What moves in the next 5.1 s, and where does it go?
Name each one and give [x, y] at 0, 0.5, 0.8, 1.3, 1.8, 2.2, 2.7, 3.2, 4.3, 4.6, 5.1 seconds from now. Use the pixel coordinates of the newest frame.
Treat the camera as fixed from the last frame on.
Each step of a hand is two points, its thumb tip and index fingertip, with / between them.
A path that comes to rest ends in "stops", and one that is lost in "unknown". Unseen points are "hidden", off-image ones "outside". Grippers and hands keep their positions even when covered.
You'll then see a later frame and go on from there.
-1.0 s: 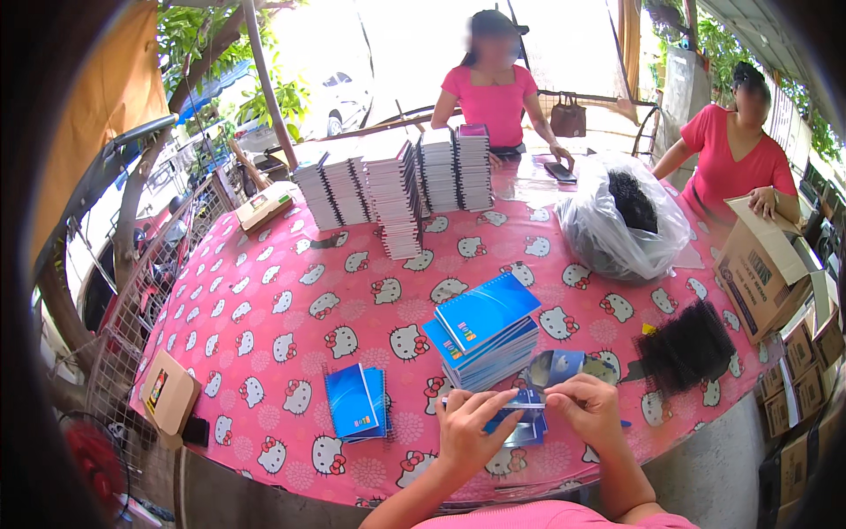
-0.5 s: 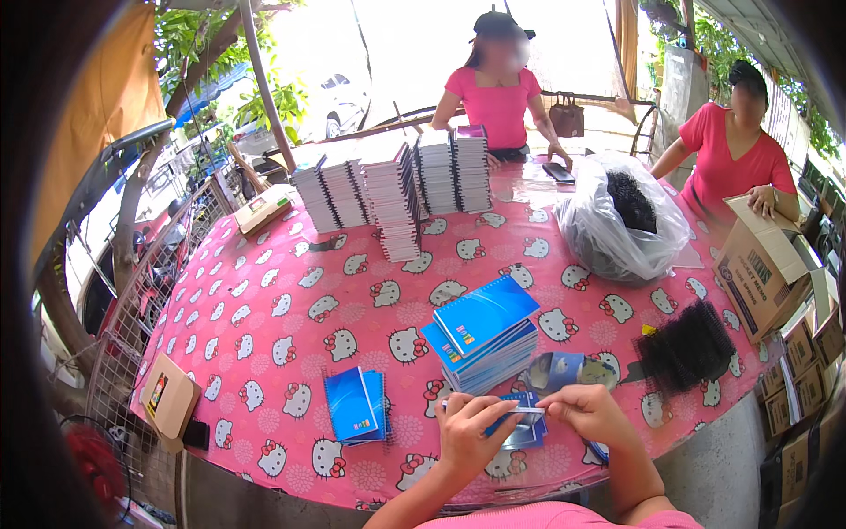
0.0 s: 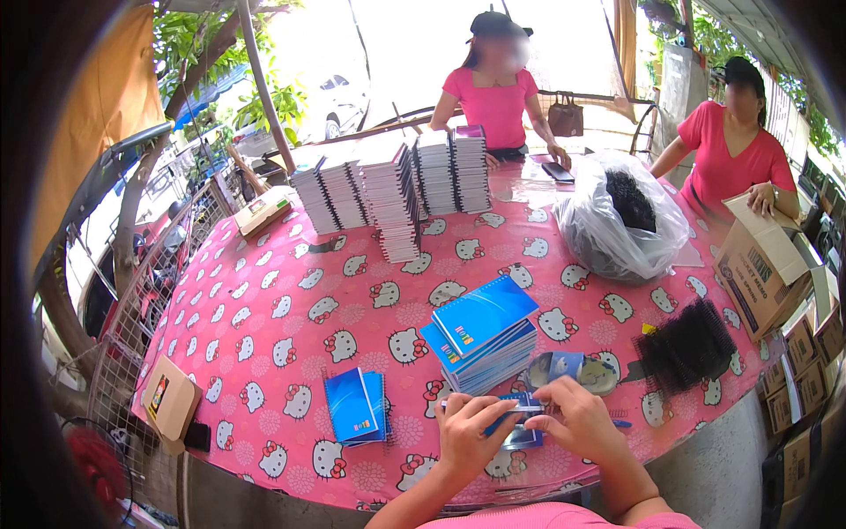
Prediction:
small blue spiral notebook: [502, 413] [505, 413] [504, 417] [504, 414] [512, 409] [508, 414] [505, 410] [527, 420] [519, 439] [500, 441] [485, 440]
blue and white slide sandal: [572, 372] [572, 372] [572, 372] [577, 362] [555, 370] [531, 378] [535, 368] [580, 385] stops
black spiral binding coil: hidden hidden hidden [571, 415] [571, 412] [549, 415] [521, 404] [535, 415] hidden hidden hidden
left hand: [516, 415]/[512, 403] [516, 416]/[511, 404] [516, 421]/[512, 407] [519, 418]/[510, 403] [527, 416]/[519, 393] [480, 411]/[472, 393] [467, 410]/[464, 391] [507, 427]/[505, 413] [509, 445]/[516, 429] [500, 450]/[495, 421] [477, 457]/[468, 429]
right hand: [536, 412]/[543, 401] [529, 410]/[539, 404] [547, 398]/[552, 394] [594, 383]/[602, 365] [568, 380]/[569, 358] [550, 387]/[552, 367] [560, 379]/[560, 358] [563, 409]/[576, 382] [522, 443]/[526, 429] [521, 441]/[513, 433] [499, 453]/[484, 446]

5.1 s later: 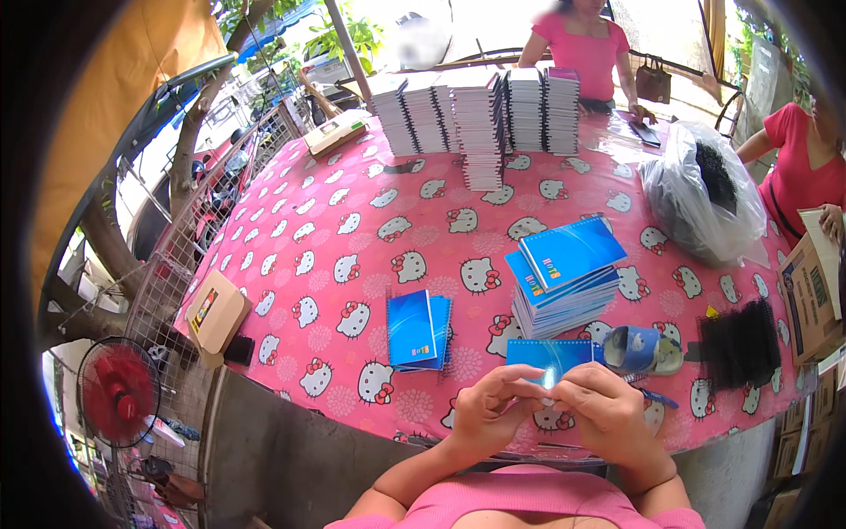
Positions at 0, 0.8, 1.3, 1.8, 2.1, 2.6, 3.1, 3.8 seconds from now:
small blue spiral notebook: [549, 386] [517, 388] [417, 323] stops
small blue unbound notebook: [553, 357] [553, 357] [553, 357] [553, 357] [548, 368] [539, 368] [553, 363] [542, 371]
left hand: [537, 403]/[536, 371] [516, 401]/[505, 371] [379, 337]/[364, 318] [389, 341]/[364, 325] [470, 360]/[458, 334] [520, 370]/[514, 350] [503, 370]/[475, 335] [534, 388]/[528, 342]
right hand: [564, 402]/[554, 391] [539, 405]/[535, 389] [455, 350]/[426, 302] [455, 356]/[467, 317] [587, 370]/[602, 373] [573, 361]/[583, 357] [586, 360]/[604, 340] [559, 376]/[577, 361]

